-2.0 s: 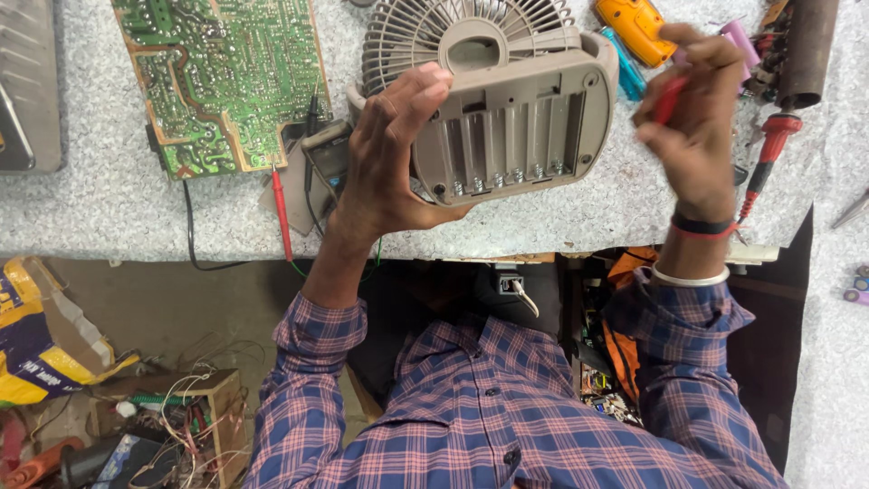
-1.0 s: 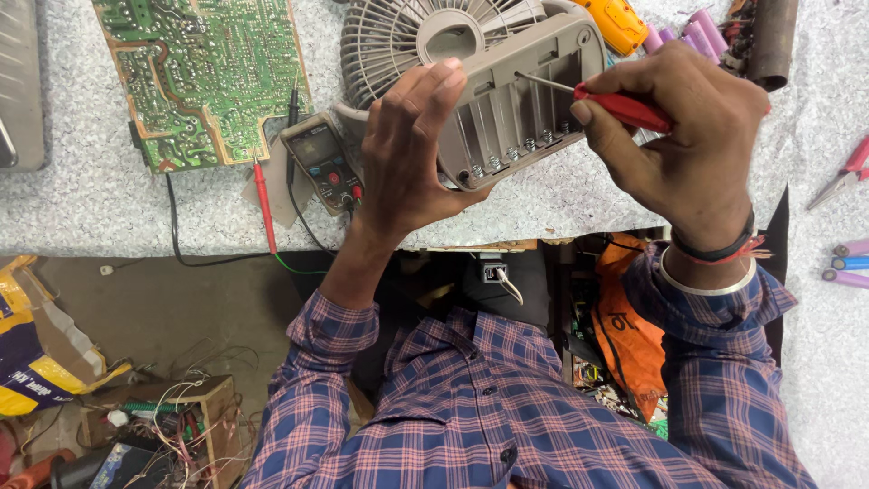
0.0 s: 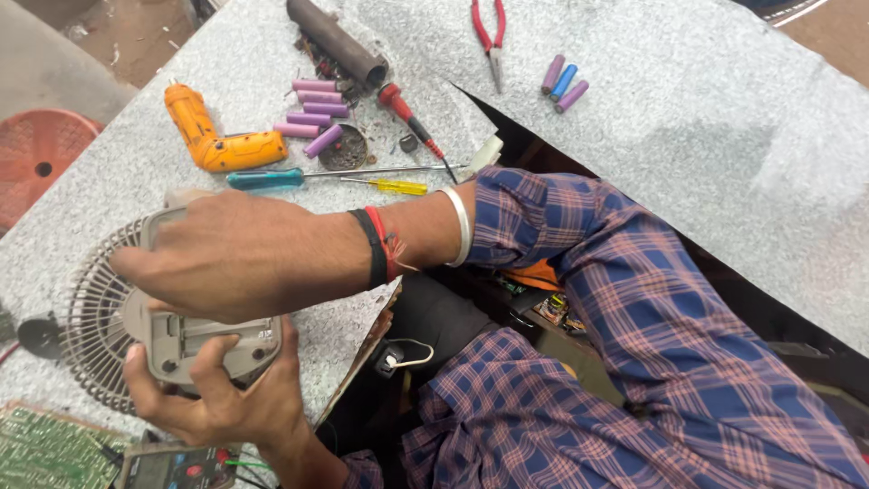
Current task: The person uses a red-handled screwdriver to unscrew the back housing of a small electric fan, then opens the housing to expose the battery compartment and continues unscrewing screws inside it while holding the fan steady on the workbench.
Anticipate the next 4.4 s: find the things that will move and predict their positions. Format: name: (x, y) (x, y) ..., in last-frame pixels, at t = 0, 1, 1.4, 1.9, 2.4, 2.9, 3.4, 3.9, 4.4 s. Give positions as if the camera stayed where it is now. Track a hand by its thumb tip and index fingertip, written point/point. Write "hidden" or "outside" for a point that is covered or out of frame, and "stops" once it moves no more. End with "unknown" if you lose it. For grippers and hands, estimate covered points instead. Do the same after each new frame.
small grey electric fan: (170, 315) (172, 323) (175, 324) (175, 323) (168, 317) (170, 328) (194, 333) (199, 333) (183, 299)
red-handled screwdriver: hidden hidden hidden hidden hidden hidden (206, 257) (216, 242) (228, 227)
left hand: (280, 307)/(227, 342) (286, 305)/(220, 328) (282, 307)/(222, 326) (285, 308)/(221, 321) (285, 304)/(215, 315) (292, 303)/(195, 305) (302, 276)/(161, 270) (300, 270)/(169, 268) (312, 253)/(206, 231)
right hand: (162, 316)/(167, 264) (158, 314)/(142, 270) (166, 310)/(118, 275) (159, 314)/(143, 269) (181, 306)/(162, 254) (177, 294)/(152, 261) (185, 272)/(188, 227) (194, 273)/(191, 248) (216, 240)/(200, 200)

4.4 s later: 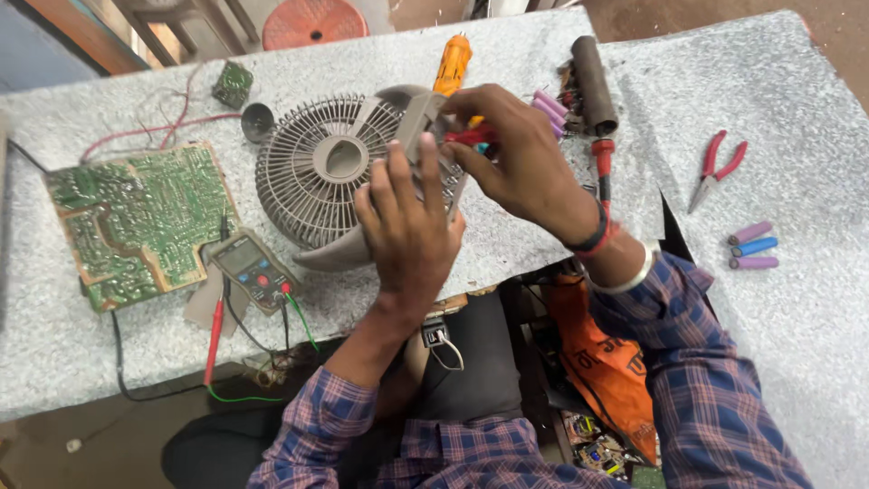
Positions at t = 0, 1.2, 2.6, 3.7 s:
red-handled screwdriver: (464, 137) (500, 146) (492, 176) (492, 176)
left hand: (456, 214)/(424, 138) (459, 222)/(442, 146) (461, 229)/(442, 161) (453, 231)/(436, 165)
right hand: (440, 143)/(456, 111) (502, 152)/(502, 145) (462, 180)/(446, 181) (443, 234)/(457, 209)

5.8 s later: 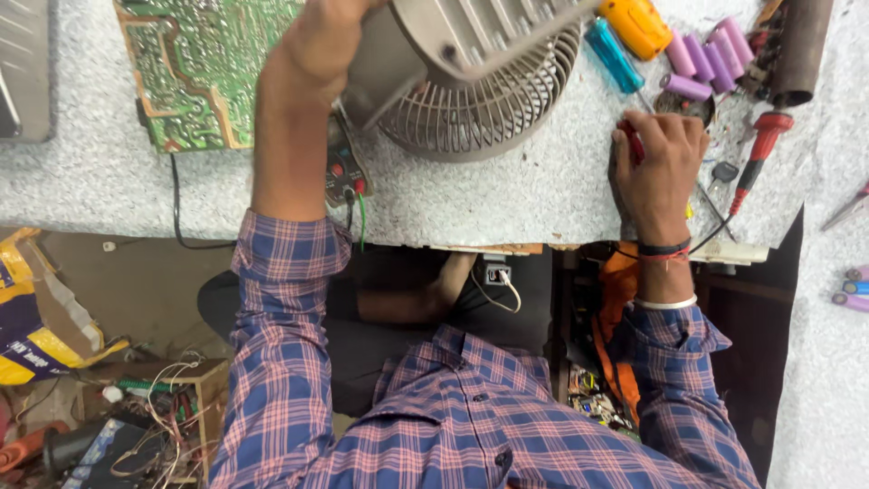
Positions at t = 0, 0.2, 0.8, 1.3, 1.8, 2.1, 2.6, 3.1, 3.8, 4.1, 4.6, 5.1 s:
small grey electric fan: (468, 54) (466, 47) (457, 14) (463, 17) (459, 28) (459, 31) (464, 34) (461, 34) (455, 24) (456, 31) (455, 41) (460, 35)
red-handled screwdriver: (631, 139) (625, 118) (682, 81) outside outside outside outside outside (554, 27) (573, 14) (582, 16) (576, 23)
left hand: outside outside (450, 18)/outside (514, 56)/outside (533, 68)/outside (533, 77)/outside (511, 90)/(478, 49) (513, 92)/(488, 40) (505, 85)/(479, 39) (516, 86)/(488, 35) stops
right hand: (621, 136)/(628, 121) (621, 126)/(623, 114) (672, 86)/(685, 85) outside outside outside outside (595, 13)/outside (568, 1)/(596, 6) outside outside outside

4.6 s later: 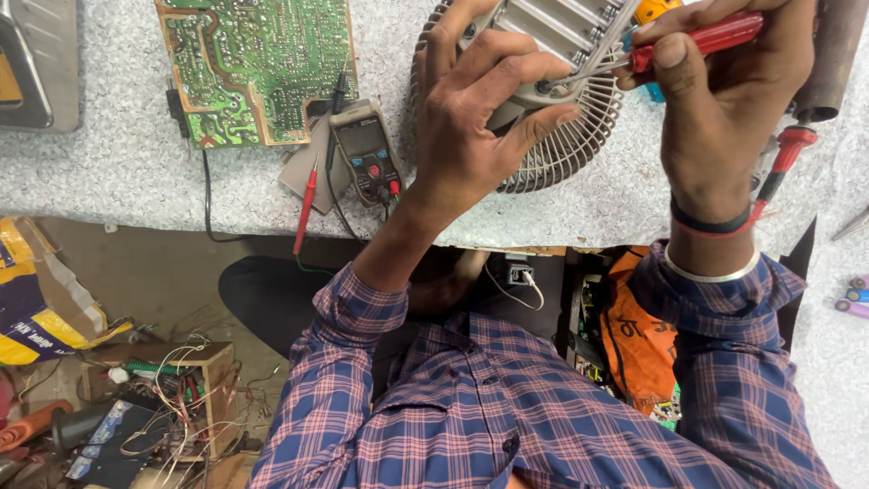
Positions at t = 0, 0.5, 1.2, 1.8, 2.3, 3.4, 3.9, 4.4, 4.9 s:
small grey electric fan: (524, 65) (530, 60) (533, 56) (530, 68) (563, 69) (568, 100) (567, 96) (556, 68) (550, 72)
red-handled screwdriver: (659, 54) (644, 55) (644, 57) (733, 130) (735, 149) (737, 202) (738, 215) (668, 157) (667, 136)
left hand: (578, 116)/(560, 69) (583, 115)/(563, 68) (547, 82)/(560, 48) (592, 176)/(569, 141) (620, 179)/(620, 139) (591, 221)/(553, 239) (602, 212)/(555, 227) (623, 173)/(583, 152) (627, 141)/(608, 102)
right hand: (664, 34)/(705, 20) (669, 31)/(686, 29) (690, 43)/(683, 44) (717, 138)/(741, 105) (753, 148)/(837, 76) (731, 230)/(864, 154) (709, 240)/(826, 177) (641, 183)/(653, 105) (652, 144)/(656, 95)

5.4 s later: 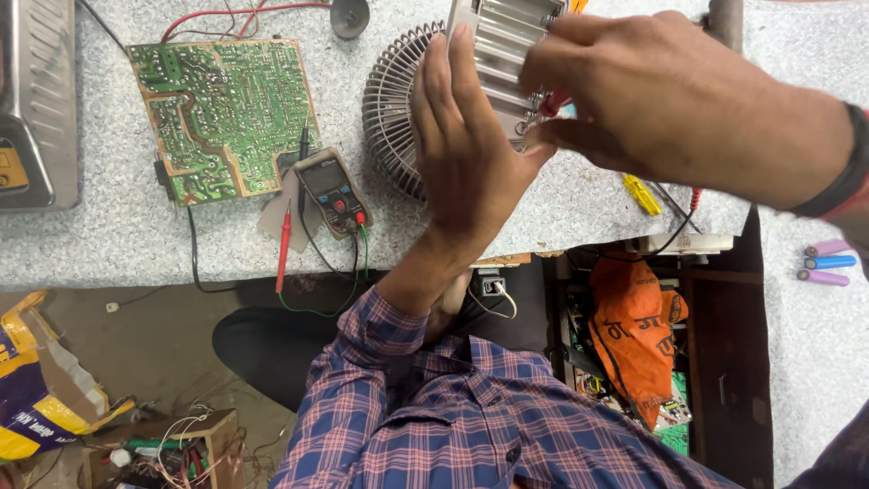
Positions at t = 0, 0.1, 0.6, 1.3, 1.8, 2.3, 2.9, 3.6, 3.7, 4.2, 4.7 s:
red-handled screwdriver: (550, 103) (549, 104) (542, 108) (533, 114) (611, 48) (653, 46) (638, 62) (605, 135) (600, 146) (651, 65) (616, 120)
left hand: (557, 126)/(455, 36) (558, 131)/(450, 37) (545, 123)/(436, 37) (549, 126)/(439, 33) (506, 133)/(418, 26) (515, 153)/outside (532, 139)/(519, 2) (535, 121)/(537, 11) (534, 118)/(535, 11) (532, 130)/(538, 25) (540, 110)/(530, 11)
right hand: (540, 141)/(550, 86) (536, 139)/(547, 79) (536, 126)/(557, 93) (520, 144)/(531, 103) (597, 87)/(602, 54) (639, 68)/(662, 20) (631, 84)/(668, 22) (591, 130)/(623, 162) (580, 145)/(598, 170) (656, 76)/(693, 66) (602, 124)/(635, 145)

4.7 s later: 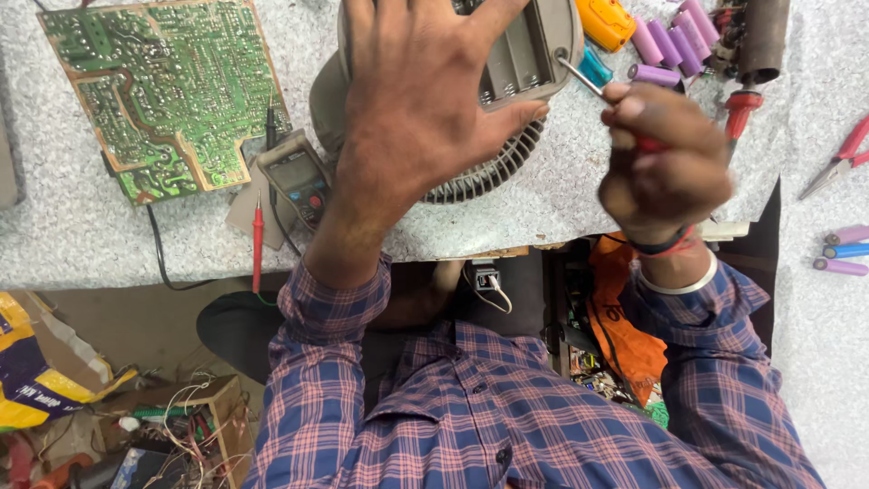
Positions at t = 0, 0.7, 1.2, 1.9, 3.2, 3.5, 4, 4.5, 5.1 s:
small grey electric fan: (451, 71) (450, 66) (447, 71) (449, 75) (458, 90) (459, 86) (461, 92) (474, 100) (463, 102)
red-handled screwdriver: (631, 122) (635, 88) (626, 47) (671, 50) (664, 56) (624, 146) (589, 137) (557, 129) (560, 121)
left hand: (540, 102)/outside (537, 97)/outside (538, 98)/outside (532, 107)/outside (546, 158)/(551, 35) (541, 154)/(549, 25) (530, 151)/(526, 25) (538, 159)/(527, 43) (553, 145)/(530, 21)
right hand: (613, 125)/(653, 155) (636, 103)/(682, 113) (655, 39)/(660, 35) (617, 63)/(630, 35) (627, 55)/(628, 39) (591, 132)/(590, 103) (565, 145)/(570, 107) (567, 125)/(584, 104) (538, 134)/(591, 95)

